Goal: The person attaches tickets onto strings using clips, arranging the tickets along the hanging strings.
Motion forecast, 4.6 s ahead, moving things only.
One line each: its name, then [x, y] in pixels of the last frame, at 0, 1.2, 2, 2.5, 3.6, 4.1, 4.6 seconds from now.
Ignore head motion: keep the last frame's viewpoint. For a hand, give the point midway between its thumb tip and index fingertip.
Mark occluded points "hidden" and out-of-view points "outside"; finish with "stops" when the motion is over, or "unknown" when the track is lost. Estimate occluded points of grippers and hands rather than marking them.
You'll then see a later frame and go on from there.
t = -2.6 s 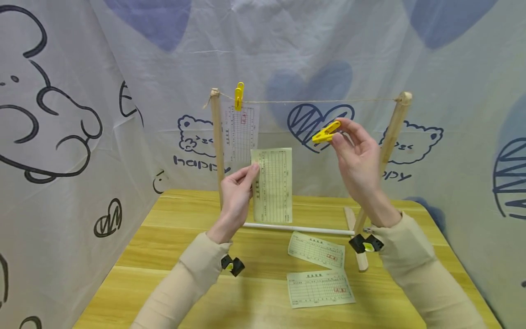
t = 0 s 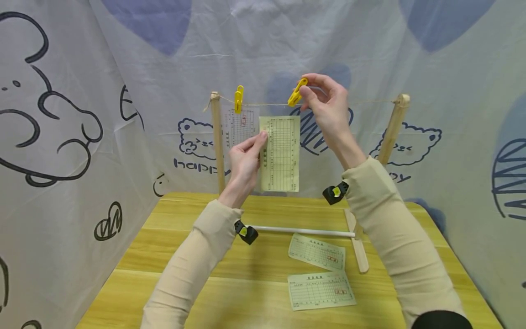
yellow clothespin: [298, 92] [290, 91] [284, 94] [283, 97] [282, 102] stops
right hand: [297, 87] [288, 83] [281, 85] [280, 88] [278, 94] stops

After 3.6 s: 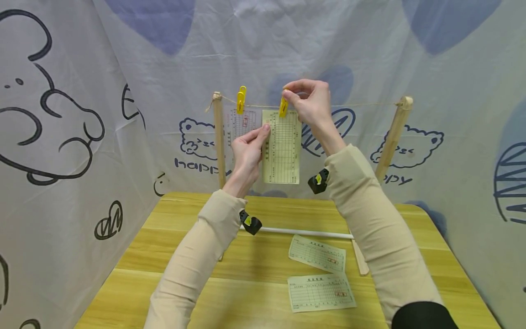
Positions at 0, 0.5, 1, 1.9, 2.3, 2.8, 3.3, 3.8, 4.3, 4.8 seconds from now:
left hand: [268, 127] [268, 127] [267, 127] [267, 128] [266, 127] [265, 127] [264, 127] [258, 134] [252, 178] [274, 227]
right hand: [280, 95] [280, 97] [280, 97] [279, 99] [279, 99] [278, 99] [279, 99] [290, 99] [339, 162] [368, 233]

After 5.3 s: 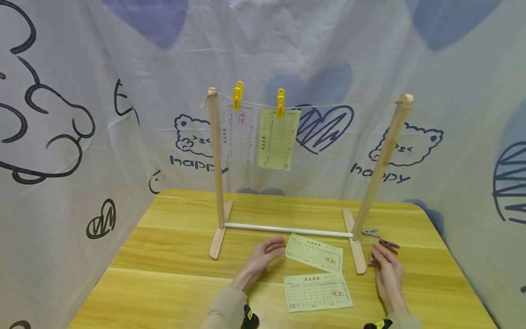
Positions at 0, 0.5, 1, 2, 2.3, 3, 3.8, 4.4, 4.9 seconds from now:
pale green ticket with red stamp: [314, 253] [315, 254] [300, 254] [274, 254] [267, 258] [257, 261] [257, 261] [247, 263] [246, 263]
left hand: [281, 239] [289, 243] [276, 249] [267, 250] [263, 251] [261, 248] [266, 245] [261, 247] [259, 251]

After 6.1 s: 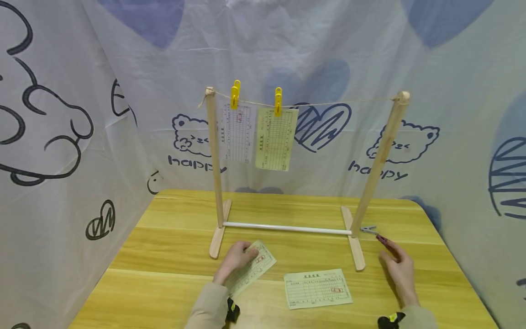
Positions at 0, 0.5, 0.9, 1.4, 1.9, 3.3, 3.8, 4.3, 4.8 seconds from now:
pale green ticket with red stamp: [247, 268] [247, 268] [248, 268] [247, 268] [248, 268] [252, 264] [261, 255] [269, 244] [275, 234]
maroon clothespin: [385, 243] [383, 243] [379, 244] [377, 247] [377, 247] [385, 245] [385, 238] [386, 231] [387, 223]
left hand: [257, 247] [257, 246] [257, 246] [257, 246] [256, 246] [260, 238] [263, 229] [264, 220] [268, 213]
right hand: [377, 241] [375, 244] [375, 246] [372, 245] [371, 245] [385, 236] [387, 230] [390, 225] [389, 218]

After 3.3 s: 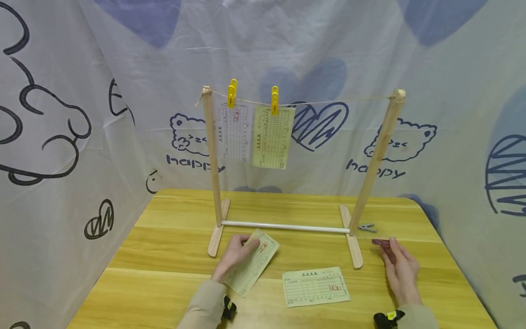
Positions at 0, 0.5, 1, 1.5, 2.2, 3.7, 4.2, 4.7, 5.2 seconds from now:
pale green ticket with red stamp: [251, 262] [259, 253] [267, 242] [273, 232] [280, 221] [301, 191] [307, 176] [311, 167] [315, 159]
maroon clothespin: [382, 243] [382, 235] [384, 228] [384, 221] [385, 200] [369, 146] [362, 124] [355, 112] [341, 99]
left hand: [258, 237] [261, 228] [262, 219] [266, 212] [270, 197] [285, 170] [290, 156] [294, 147] [298, 139]
right hand: [383, 234] [384, 228] [387, 223] [387, 216] [389, 196] [373, 138] [364, 118] [356, 104] [341, 89]

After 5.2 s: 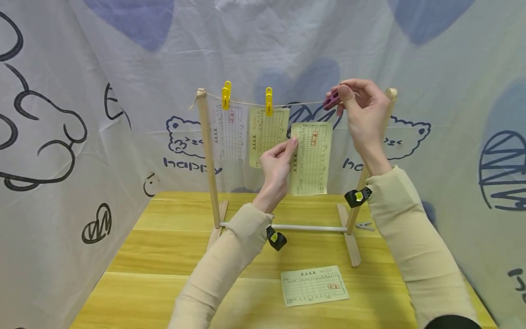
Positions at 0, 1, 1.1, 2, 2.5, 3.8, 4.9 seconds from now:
pale green ticket with red stamp: [311, 158] [311, 150] [312, 150] [311, 147] stops
maroon clothespin: [334, 99] [321, 92] [319, 93] [317, 100] [316, 102] stops
left hand: [293, 139] [294, 130] stops
right hand: [333, 89] [314, 80] [312, 81] [308, 87] [307, 90] [306, 94] [307, 98]

